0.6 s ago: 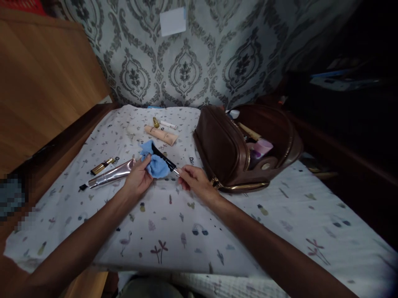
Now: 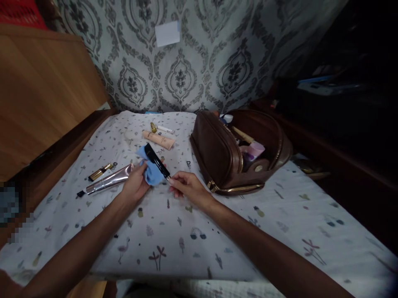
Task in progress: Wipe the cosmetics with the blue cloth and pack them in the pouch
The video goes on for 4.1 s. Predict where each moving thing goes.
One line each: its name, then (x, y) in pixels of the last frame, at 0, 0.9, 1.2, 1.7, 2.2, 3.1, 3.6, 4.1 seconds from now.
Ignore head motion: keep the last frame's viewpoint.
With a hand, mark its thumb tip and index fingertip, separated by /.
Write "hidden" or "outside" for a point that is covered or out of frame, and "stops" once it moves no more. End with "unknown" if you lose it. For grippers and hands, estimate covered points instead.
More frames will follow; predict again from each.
blue cloth: (152, 169) (135, 156) (135, 156) (162, 178) (169, 189) (172, 195) (173, 199) (175, 202)
black bottle with silver cap: (157, 162) (155, 167) (159, 164) (178, 175) (194, 164) hidden hidden hidden
left hand: (151, 160)/(155, 158) (132, 155)/(140, 145) (136, 156)/(142, 145) (173, 179)/(168, 170) (178, 185)/(175, 179) (178, 190)/(183, 184) (179, 194)/(182, 186) (182, 197)/(185, 194)
right hand: (166, 180)/(171, 184) (165, 182)/(174, 181) (180, 168)/(182, 170) (168, 182)/(173, 183) (186, 170)/(195, 177) (255, 136)/(255, 129) (259, 142)/(243, 136) (252, 140)/(245, 137)

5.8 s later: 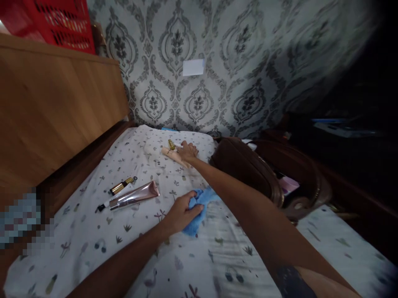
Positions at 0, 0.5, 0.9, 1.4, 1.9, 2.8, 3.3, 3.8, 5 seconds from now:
blue cloth: (198, 210) (198, 209) (200, 209) (196, 207) (178, 184) (173, 188) (177, 188) (184, 199) hidden
slim white cosmetic tube: (177, 151) (171, 154) (166, 156) (179, 149) (190, 206) (184, 197) (195, 190) (191, 199) (200, 209)
shiny gold cosmetic wand: (172, 145) (168, 144) (152, 160) (151, 165) stops
left hand: (207, 207)/(202, 203) (202, 207)/(198, 207) (203, 207)/(199, 208) (197, 197)/(196, 199) (178, 178)/(175, 181) (182, 180)/(177, 182) (177, 178)/(179, 183) (191, 189)/(187, 192) unknown
right hand: (178, 146)/(182, 146) (169, 148)/(173, 148) (171, 156)/(167, 155) (180, 155)/(179, 150) (189, 205)/(183, 202) (189, 208)/(186, 204) (203, 197)/(196, 202) (192, 206)/(196, 210) (209, 196)/(203, 194)

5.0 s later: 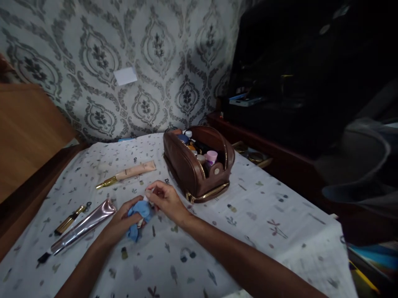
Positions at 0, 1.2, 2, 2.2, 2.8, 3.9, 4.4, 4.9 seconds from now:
blue cloth: hidden (123, 203) (133, 210) (134, 210) (145, 215) (149, 225) (150, 227) (151, 222)
slim white cosmetic tube: (145, 207) (135, 206) (151, 215) (155, 213) (173, 215) (202, 158) hidden hidden
right hand: (142, 193)/(147, 192) (139, 218)/(141, 212) (157, 231)/(158, 220) (165, 225)/(159, 215) (186, 226)/(183, 225) (206, 164)/(202, 162) (209, 158)/(209, 165) (201, 171)/(205, 183)

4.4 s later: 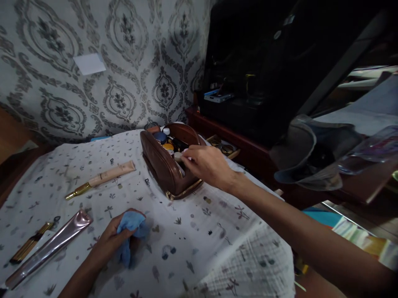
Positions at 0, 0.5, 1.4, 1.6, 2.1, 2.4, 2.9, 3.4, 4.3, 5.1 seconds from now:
blue cloth: (130, 233) (131, 228) (84, 190) (87, 192) (112, 207) (116, 216) (105, 215) (104, 216) (103, 216) (98, 217)
shiny gold cosmetic wand: (78, 191) (78, 191) hidden hidden (122, 192) (130, 199) (128, 196) (122, 200) (128, 197) (126, 205)
left hand: (136, 223)/(140, 218) (137, 221)/(139, 221) (78, 194)/(81, 184) (80, 201)/(83, 190) (106, 212)/(112, 199) (116, 218)/(121, 207) (112, 208)/(114, 201) (114, 205)/(110, 221) (113, 205)/(113, 201) (106, 204)/(110, 202)
right hand: (184, 157)/(185, 163) (175, 174)/(179, 185) (114, 218)/(124, 223) (114, 221)/(125, 227) (116, 210)/(122, 203) (119, 205)/(128, 205) (130, 194)/(133, 195) (128, 197)/(132, 197) (129, 193)/(134, 199) (121, 203)/(130, 208)

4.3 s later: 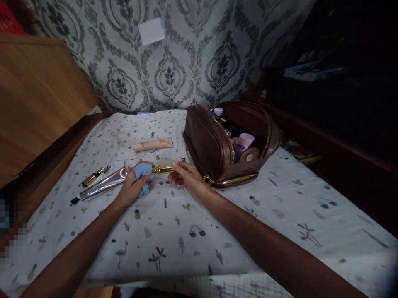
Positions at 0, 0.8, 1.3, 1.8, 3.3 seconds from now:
blue cloth: (143, 175) (140, 175) hidden hidden (151, 194)
shiny gold cosmetic wand: (163, 169) (158, 175) (151, 173) (154, 173) (156, 185)
right hand: (171, 161)/(171, 171) (163, 169)/(167, 178) (155, 181)/(160, 181) (158, 183)/(165, 181) (158, 175)/(163, 170)

